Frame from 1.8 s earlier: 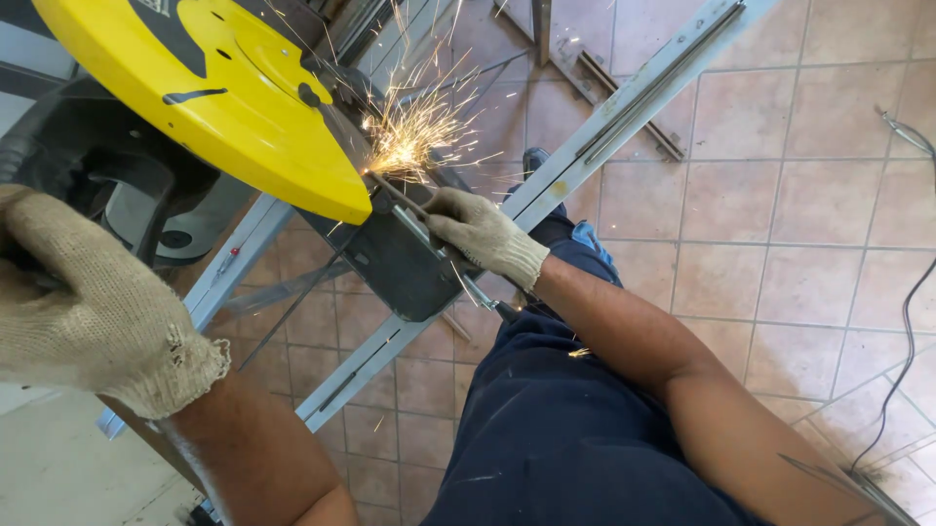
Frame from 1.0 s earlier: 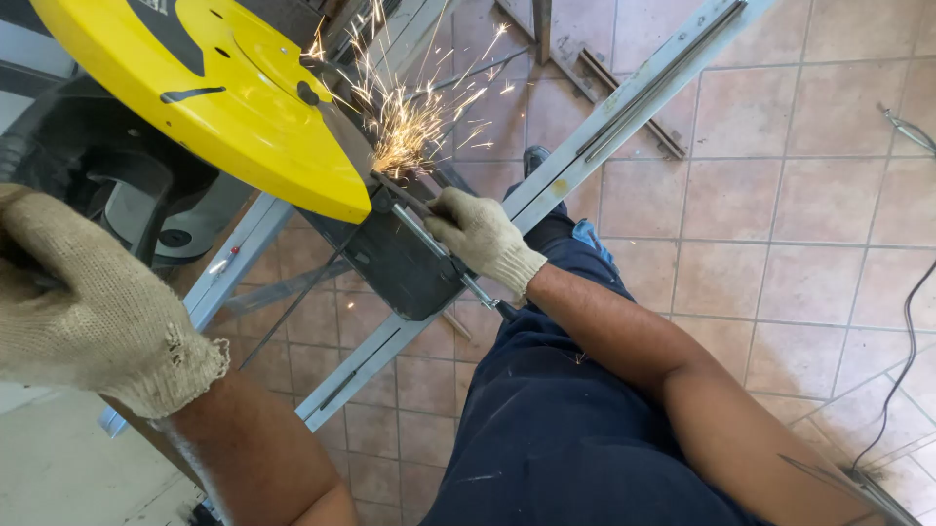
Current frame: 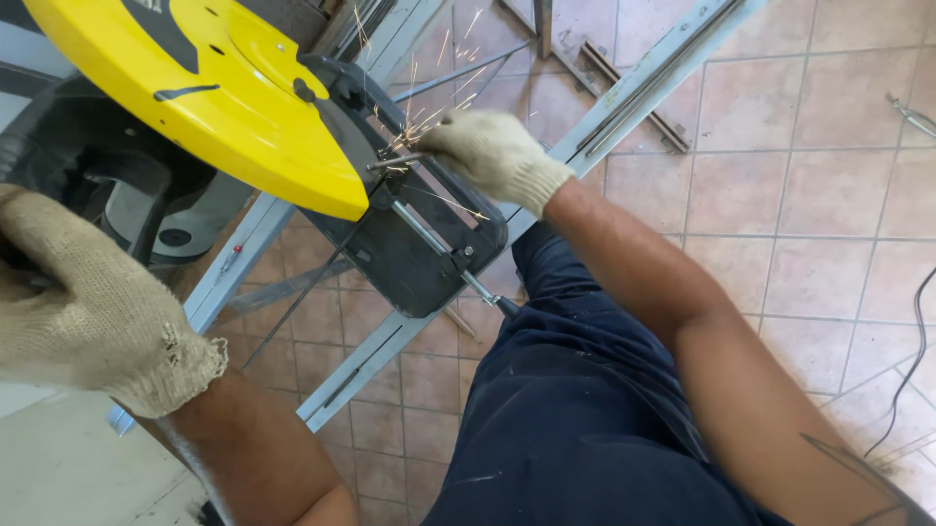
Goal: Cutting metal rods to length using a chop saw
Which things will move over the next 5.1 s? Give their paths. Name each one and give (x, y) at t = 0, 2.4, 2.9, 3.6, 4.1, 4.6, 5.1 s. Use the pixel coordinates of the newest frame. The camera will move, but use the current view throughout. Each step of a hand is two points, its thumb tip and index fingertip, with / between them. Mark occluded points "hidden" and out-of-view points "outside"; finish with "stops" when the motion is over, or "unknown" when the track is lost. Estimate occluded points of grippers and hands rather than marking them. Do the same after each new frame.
yellow chop saw: (216, 105) hidden hidden (148, 155) stops
short metal rod: (407, 159) (452, 209) (435, 210) (450, 209) hidden hidden hidden
long metal rod: (288, 313) (288, 313) (288, 313) (288, 313) (288, 313) (288, 313) (273, 334)
vise screw with crank handle: (502, 304) (502, 304) (502, 304) (493, 302) (506, 290) (488, 300) (479, 313)
right hand: (433, 157)/(419, 146) (459, 226)/(459, 205) (445, 235)/(446, 213) (451, 227)/(457, 209) (439, 208)/(447, 195) (469, 262)/(477, 248) (473, 307)/(464, 294)

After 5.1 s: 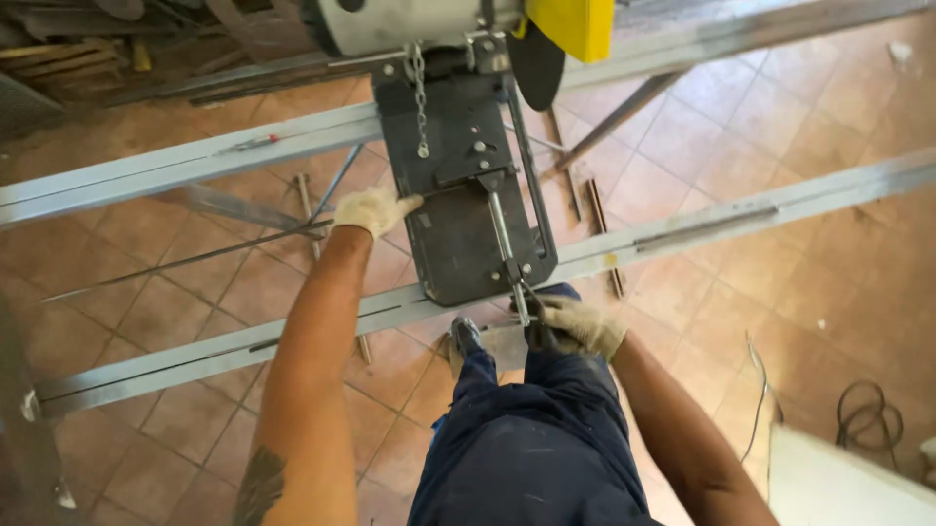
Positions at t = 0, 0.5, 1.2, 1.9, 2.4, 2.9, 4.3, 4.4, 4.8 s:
short metal rod: hidden (475, 209) (438, 151) (457, 141) stops
long metal rod: (271, 238) (262, 235) (277, 228) (283, 230) (293, 229) (306, 237) (307, 227) stops
right hand: (536, 312)/(516, 299) (495, 218)/(486, 206) (420, 165)/(417, 149) (525, 297)/(518, 313) (512, 301)/(508, 300) (527, 317)/(536, 302) (541, 334)/(544, 321) (544, 268)/(555, 258) (517, 162)/(518, 161)

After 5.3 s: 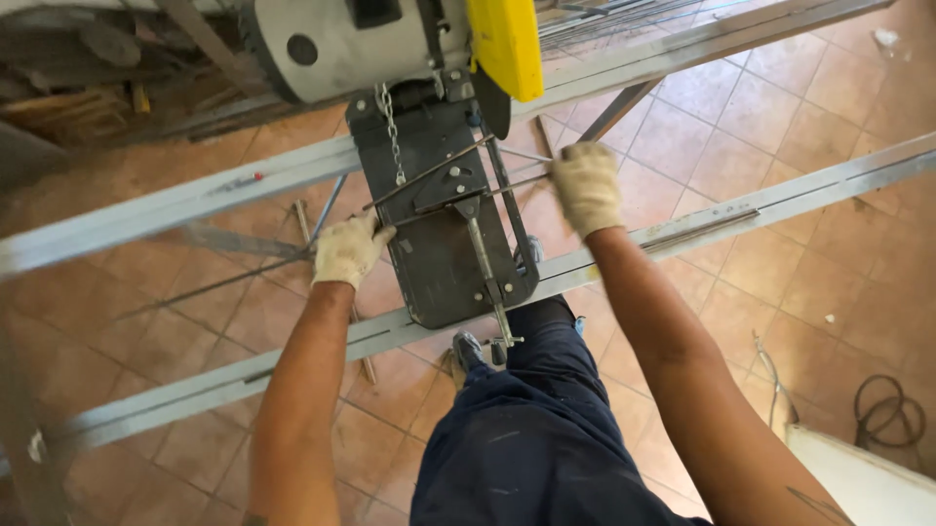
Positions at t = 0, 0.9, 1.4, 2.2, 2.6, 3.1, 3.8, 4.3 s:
short metal rod: (429, 172) (444, 162) (471, 204) (570, 164) (574, 163) (573, 163) (581, 165) (584, 164)
long metal rod: (344, 238) (401, 220) (401, 220) (405, 221) (412, 219) (410, 220) (419, 217) (424, 211)
left hand: (390, 230)/(372, 237) (409, 193)/(400, 175) (453, 234)/(445, 227) (527, 179)/(518, 177) (526, 183)/(518, 181) (521, 187)/(517, 180) (521, 188)/(520, 183) (529, 186)/(527, 183)
right hand: (555, 173)/(555, 172) (533, 208)/(537, 185) (563, 203)/(562, 196) (596, 147)/(592, 149) (609, 146)/(601, 145) (607, 149)/(602, 147) (617, 149)/(610, 144) (621, 147)/(612, 147)

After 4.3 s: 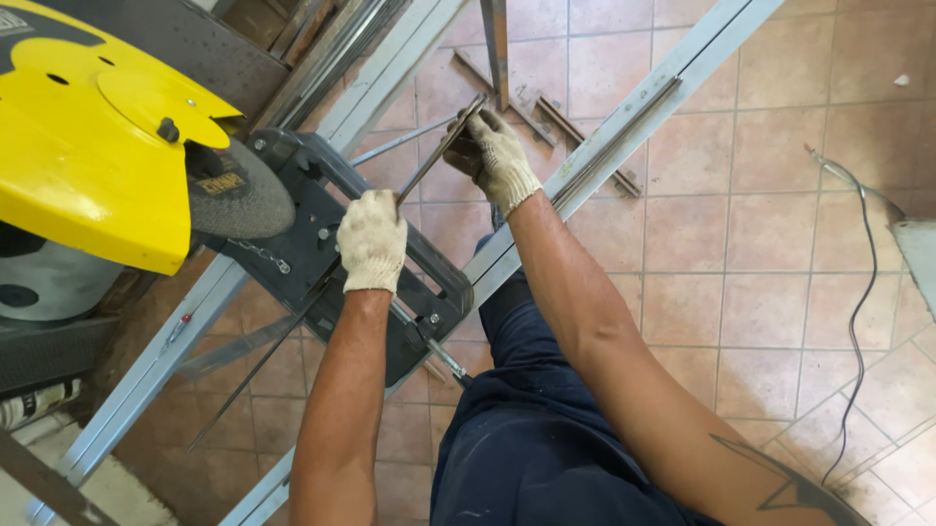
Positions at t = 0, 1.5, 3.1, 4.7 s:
yellow chop saw: (76, 161) (76, 161) (76, 161) (195, 232)
short metal rod: (433, 158) (436, 151) (440, 135) (448, 143)
long metal rod: (335, 272) (336, 271) (345, 264) (367, 242)
left hand: (396, 210)/(393, 207) (403, 193)/(402, 195) (296, 324)/(287, 330) (60, 363)/(75, 197)
right hand: (468, 110)/(465, 110) (460, 135)/(461, 141) (420, 183)/(426, 180) (405, 171)/(427, 184)

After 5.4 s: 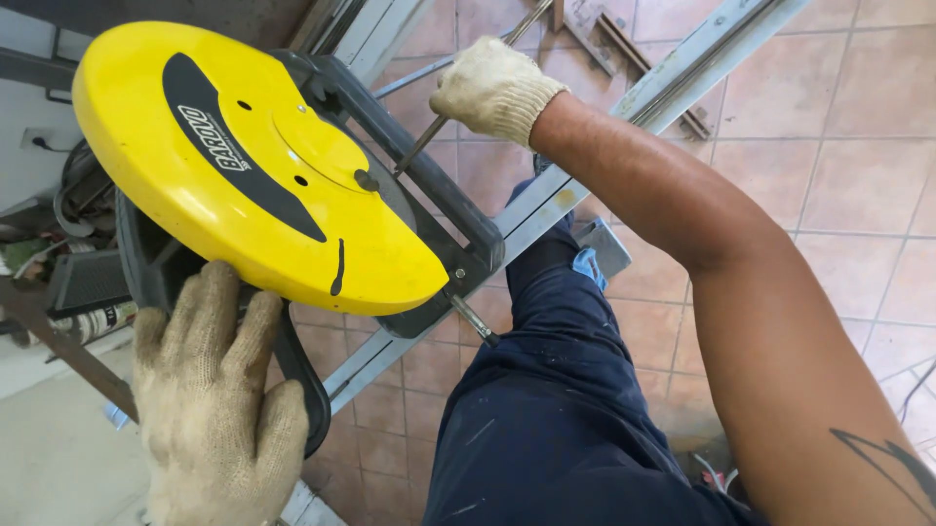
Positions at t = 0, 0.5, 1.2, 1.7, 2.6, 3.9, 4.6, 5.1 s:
yellow chop saw: (241, 183) (250, 184) (251, 183) (254, 182) (254, 185) (268, 183) (265, 184) (273, 183)
short metal rod: (475, 80) (471, 89) (471, 88) (472, 91) (470, 93) (508, 77) (677, 82) (681, 91)
left hand: (279, 379)/(275, 291) (300, 378)/(292, 302) (309, 385)/(292, 303) (316, 379)/(297, 298) (322, 380)/(300, 300) (339, 395)/(321, 304) (330, 405)/(306, 319) (327, 397)/(310, 329)
right hand: (440, 93)/(471, 99) (452, 111)/(457, 97) (470, 107)/(458, 95) (475, 110)/(457, 97) (473, 105)/(458, 96) (484, 87)/(474, 91) (641, 96)/(644, 83) (660, 102)/(661, 91)

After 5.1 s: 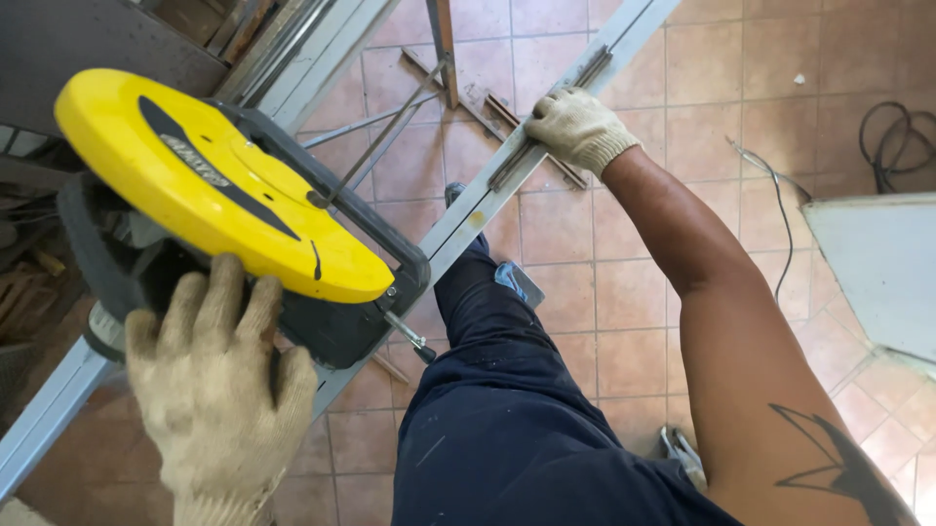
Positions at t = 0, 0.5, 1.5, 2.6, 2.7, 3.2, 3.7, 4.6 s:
yellow chop saw: (212, 197) (178, 235) (143, 267) (143, 266) (135, 257) (141, 256) (180, 225) (109, 271)
left hand: (288, 352)/(269, 291) (278, 361)/(251, 297) (265, 351)/(234, 292) (261, 353)/(233, 291) (261, 350)/(232, 289) (267, 348)/(238, 289) (275, 353)/(254, 286) (270, 359)/(239, 299)
right hand: (538, 135)/(537, 128) (524, 145)/(520, 131) (391, 390)/(400, 387) (404, 326)/(406, 341) (398, 343)/(409, 306) (380, 352)/(391, 347) (397, 371)/(399, 346) (396, 359)/(385, 340)

